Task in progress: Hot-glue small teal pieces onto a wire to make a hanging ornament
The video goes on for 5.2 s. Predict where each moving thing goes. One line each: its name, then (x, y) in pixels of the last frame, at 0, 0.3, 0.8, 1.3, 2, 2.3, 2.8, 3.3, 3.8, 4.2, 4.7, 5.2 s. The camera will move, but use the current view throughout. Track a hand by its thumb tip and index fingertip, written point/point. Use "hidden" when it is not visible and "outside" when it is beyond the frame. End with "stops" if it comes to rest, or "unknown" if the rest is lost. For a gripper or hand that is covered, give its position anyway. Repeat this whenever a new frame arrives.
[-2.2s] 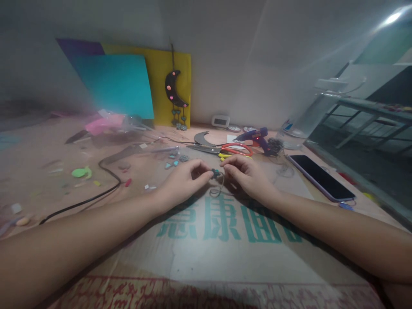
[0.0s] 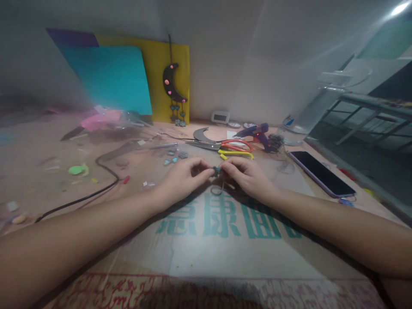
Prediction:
right hand: (222, 165)/(221, 173) (230, 164)/(220, 157) (227, 166)/(222, 159) (230, 168)/(222, 161) (221, 166)/(218, 168) (220, 168)/(221, 173) (221, 166)/(219, 170) (218, 173)/(219, 178) (224, 162)/(222, 170) (220, 169)/(221, 177) (220, 167)/(223, 177) (221, 166)/(223, 172)

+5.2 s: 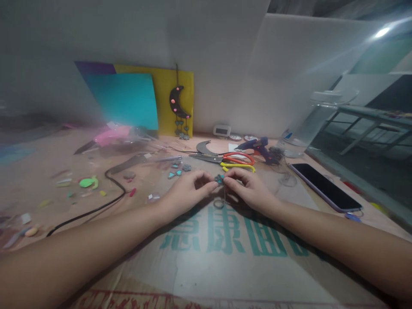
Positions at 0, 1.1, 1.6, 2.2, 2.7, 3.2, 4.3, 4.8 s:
small teal ornament piece on a thin wire: (220, 179) (218, 180) (218, 181) (218, 182) (218, 184) (218, 183) (212, 171) (212, 173)
left hand: (217, 183)/(214, 188) (216, 182)/(213, 187) (215, 183)/(212, 187) (216, 183)/(213, 190) (217, 183)/(213, 190) (217, 185)/(215, 189) (208, 174)/(206, 178) (209, 174)/(207, 179)
right hand: (223, 179)/(225, 185) (223, 178)/(224, 185) (224, 180)/(223, 186) (223, 182)/(222, 186) (221, 186)/(219, 190) (222, 184)/(221, 189) (245, 168)/(235, 173) (269, 146)/(274, 151)

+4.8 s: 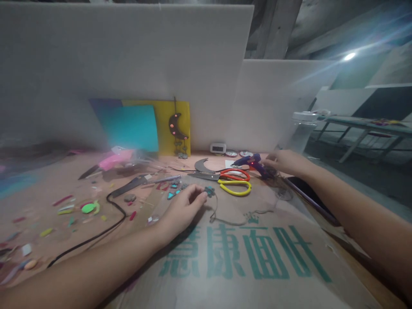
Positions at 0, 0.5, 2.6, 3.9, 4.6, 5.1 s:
small teal ornament piece on a thin wire: (209, 191) (210, 192) (219, 205) (203, 185) stops
dark blue hot glue gun: (248, 160) (247, 161) hidden (233, 186) (234, 185) (228, 191)
left hand: (206, 193)/(205, 198) (206, 194)/(205, 198) (215, 206)/(213, 211) (201, 186)/(198, 189) stops
right hand: (262, 162)/(268, 166) (250, 171)/(251, 166) unknown

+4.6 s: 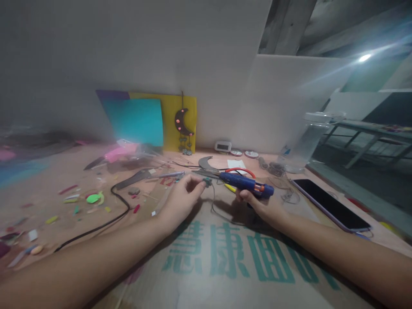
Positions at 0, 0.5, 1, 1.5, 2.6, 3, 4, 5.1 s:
small teal ornament piece on a thin wire: (208, 181) (207, 181) (209, 182) (208, 182) (209, 183) (209, 182) (208, 182) (202, 175)
right hand: (238, 190)/(242, 201) (235, 192)/(236, 192) (232, 194)/(236, 198) (230, 197)/(234, 199) (230, 195)/(234, 197) (231, 195)/(234, 195) (230, 195)/(233, 195) (233, 193)/(236, 194)

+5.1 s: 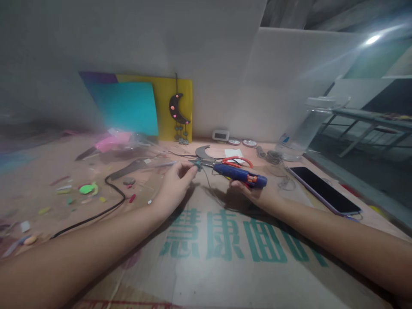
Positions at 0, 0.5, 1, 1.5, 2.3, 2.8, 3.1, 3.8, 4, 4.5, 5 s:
small teal ornament piece on a thin wire: (199, 164) (208, 176) (210, 178) (212, 178) (214, 180) (215, 181) (216, 185) stops
dark blue hot glue gun: (239, 175) (261, 143) hidden hidden (251, 151) stops
left hand: (198, 168)/(195, 171) (206, 177)/(203, 180) (206, 179)/(204, 181) (209, 181)/(205, 183) (210, 184)/(206, 186) (210, 185)/(207, 187) (213, 187)/(209, 189) stops
right hand: (230, 181)/(234, 182) (258, 146)/(259, 149) unknown

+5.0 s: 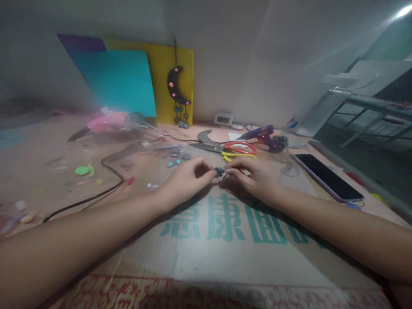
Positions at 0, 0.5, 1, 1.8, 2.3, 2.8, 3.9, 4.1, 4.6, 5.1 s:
left hand: (215, 172)/(212, 175) (215, 172)/(212, 175) (216, 174)/(212, 176) (217, 173)/(215, 176) (219, 178)/(218, 179) (220, 180)/(221, 180) (215, 170)/(216, 172) (218, 173)/(216, 173) (216, 173)/(215, 176) (214, 173)/(215, 176)
right hand: (226, 169)/(225, 170) (227, 171)/(225, 166) (227, 169)/(226, 174) (224, 169)/(222, 171) (223, 170)/(227, 174) (221, 171)/(226, 175) (225, 172)/(226, 180) (224, 172)/(225, 181) (221, 177)/(221, 182) (224, 171)/(223, 172)

